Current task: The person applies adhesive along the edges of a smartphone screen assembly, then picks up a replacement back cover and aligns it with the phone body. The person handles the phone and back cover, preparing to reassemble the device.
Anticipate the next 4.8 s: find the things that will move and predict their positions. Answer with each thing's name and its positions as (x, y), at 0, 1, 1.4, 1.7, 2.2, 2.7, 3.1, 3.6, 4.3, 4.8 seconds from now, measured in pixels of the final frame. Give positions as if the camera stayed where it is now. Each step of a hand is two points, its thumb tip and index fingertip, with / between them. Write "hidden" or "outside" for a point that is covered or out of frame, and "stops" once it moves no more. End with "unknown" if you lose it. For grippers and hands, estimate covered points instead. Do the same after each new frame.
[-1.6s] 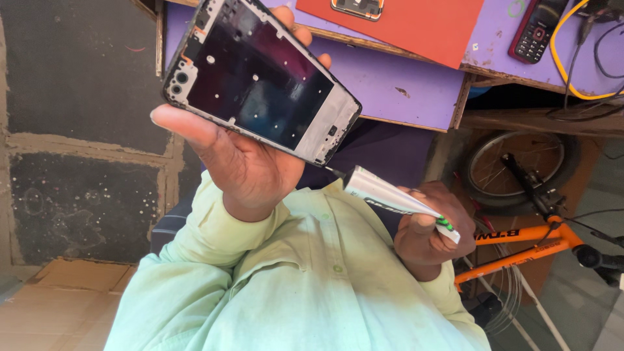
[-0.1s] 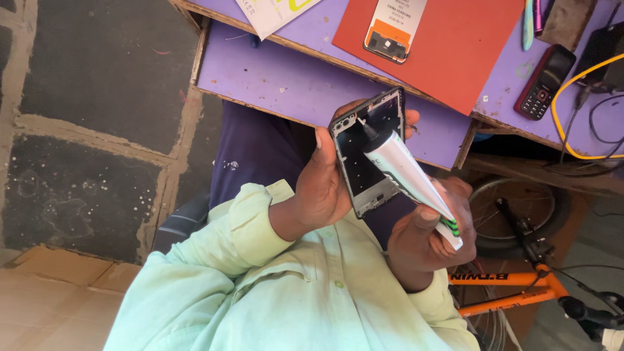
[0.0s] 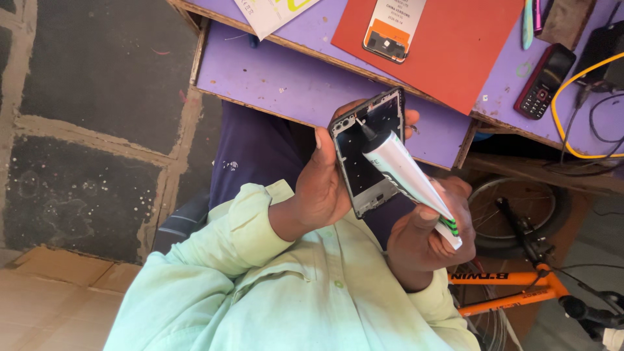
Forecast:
adhesive tube: (409, 180) (407, 180) (405, 181) (407, 182) (408, 181) (404, 182) (399, 183) (396, 185) stops

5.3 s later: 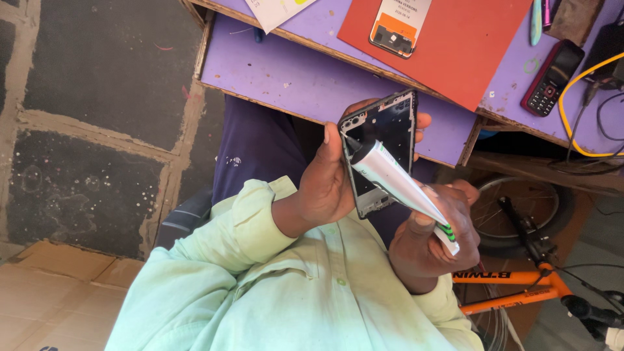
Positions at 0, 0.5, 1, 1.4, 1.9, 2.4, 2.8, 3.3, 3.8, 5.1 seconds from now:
adhesive tube: (400, 187) (404, 189) (401, 189) (403, 190) (398, 190) (399, 191) (399, 192) (398, 193) (399, 194) (400, 202)
left hand: (325, 125)/(393, 110) (325, 114)/(401, 112) (324, 114)/(401, 113) (325, 114)/(401, 112) (324, 114)/(399, 112) (324, 115)/(400, 111) (324, 115)/(400, 113) (323, 115)/(400, 112) (323, 112)/(400, 111) (317, 107)/(396, 101)

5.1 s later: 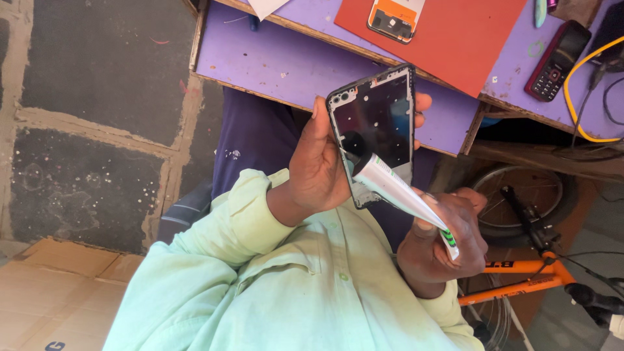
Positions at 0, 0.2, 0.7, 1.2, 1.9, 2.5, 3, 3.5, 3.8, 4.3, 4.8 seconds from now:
smartphone frame assembly: (374, 135) (373, 130) (372, 126) (370, 124) (367, 117) (365, 116) (363, 114) (360, 111) (360, 111) (357, 108) (354, 105)
adhesive tube: (402, 195) (401, 197) (402, 199) (403, 204) (397, 211) (402, 209) (399, 211) stops
left hand: (315, 98)/(397, 91) (313, 95)/(394, 86) (309, 92)/(390, 86) (306, 90)/(391, 82) (301, 84)/(384, 76) (296, 81)/(388, 62) (292, 78)/(387, 58) (290, 76)/(382, 55) (290, 76)/(382, 55) (283, 75)/(375, 49) (280, 73)/(370, 46)
right hand: (420, 214)/(437, 197) (419, 216)/(433, 200) (420, 214)/(431, 201) (421, 215)/(432, 205) (418, 217)/(425, 211) (419, 223)/(431, 212) (415, 220)/(427, 212) stops

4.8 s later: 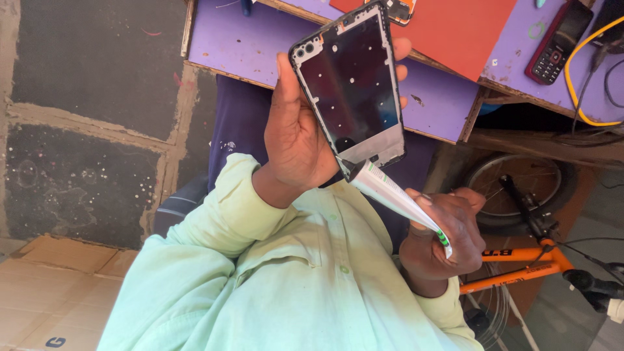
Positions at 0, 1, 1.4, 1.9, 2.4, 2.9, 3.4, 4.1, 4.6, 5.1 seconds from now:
smartphone frame assembly: (352, 90) (343, 84) (338, 79) (333, 77) (328, 73) (325, 70) (371, 45) outside (454, 43) (454, 43)
adhesive tube: (396, 198) (397, 199) (396, 199) (397, 200) (398, 200) (396, 201) (448, 190) (457, 181) (450, 174) (436, 159)
left hand: (275, 57)/(368, 28) (264, 49)/(361, 15) (256, 43)/(354, 13) (250, 42)/(347, 5) (245, 43)/(337, 9) (239, 42)/(331, 8) outside/(375, 3) outside outside outside
right hand: (411, 209)/(423, 200) (416, 201)/(427, 199) (417, 201)/(425, 198) (422, 201)/(428, 199) (421, 203)/(427, 199) (420, 204)/(424, 198) (462, 198)/(457, 192) (465, 195)/(453, 185) (458, 189)/(447, 179) (451, 172)/(435, 165)

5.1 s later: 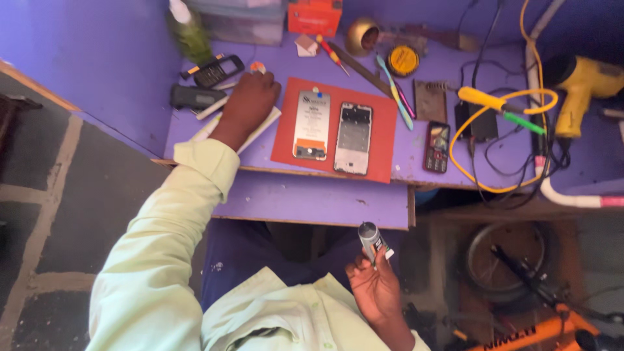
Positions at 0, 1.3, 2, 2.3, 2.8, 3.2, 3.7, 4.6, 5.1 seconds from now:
smartphone frame assembly: (354, 138) (354, 138) (354, 138) (354, 138) (354, 138) (354, 138) (354, 138) (359, 159) (358, 166)
adhesive tube: (373, 242) (337, 248) (337, 248) (339, 249) (340, 246) (285, 233) (260, 147) (264, 135) (264, 135)
small white tube cap: hidden (288, 217) (290, 216) (289, 215) (305, 219) hidden hidden (280, 110) (280, 110)
left hand: (269, 95)/(271, 92) (285, 214)/(290, 213) (288, 212)/(293, 212) (292, 215)/(292, 213) (303, 218)/(311, 217) (262, 187)/(278, 190) (291, 94)/(283, 93) (348, 172)/(339, 147) (327, 188)/(316, 163)
right hand: (387, 250)/(374, 246) (356, 255)/(355, 241) (356, 253)/(354, 239) (358, 256)/(359, 241) (357, 258)/(363, 244) (302, 258)/(296, 236) (360, 230)/(368, 220) (354, 165)/(390, 155) (349, 167)/(382, 161)

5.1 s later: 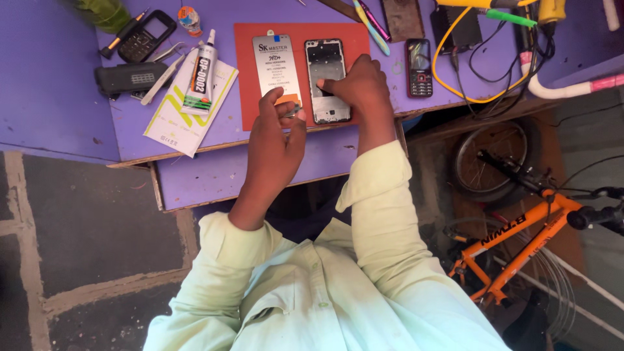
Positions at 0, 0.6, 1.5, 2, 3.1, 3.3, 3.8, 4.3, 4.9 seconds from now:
smartphone frame assembly: (329, 81) (333, 79) (295, 105) (298, 105) (315, 124) (314, 124) (314, 130) (318, 138) (319, 139)
left hand: (301, 117)/(279, 91) (291, 131)/(275, 106) (297, 105)/(286, 96) (294, 111)/(277, 96) (324, 141)/(273, 123) (322, 142)/(272, 118) (321, 146)/(267, 122) (325, 154)/(267, 124) (322, 156)/(265, 125)
right hand: (319, 87)/(355, 68) (327, 84)/(352, 67) (315, 116)/(310, 110) (315, 161)/(322, 139) (329, 121)/(344, 115) (330, 122)/(346, 116) (337, 129)/(338, 105) (342, 138)/(337, 125) (337, 140)/(336, 128)

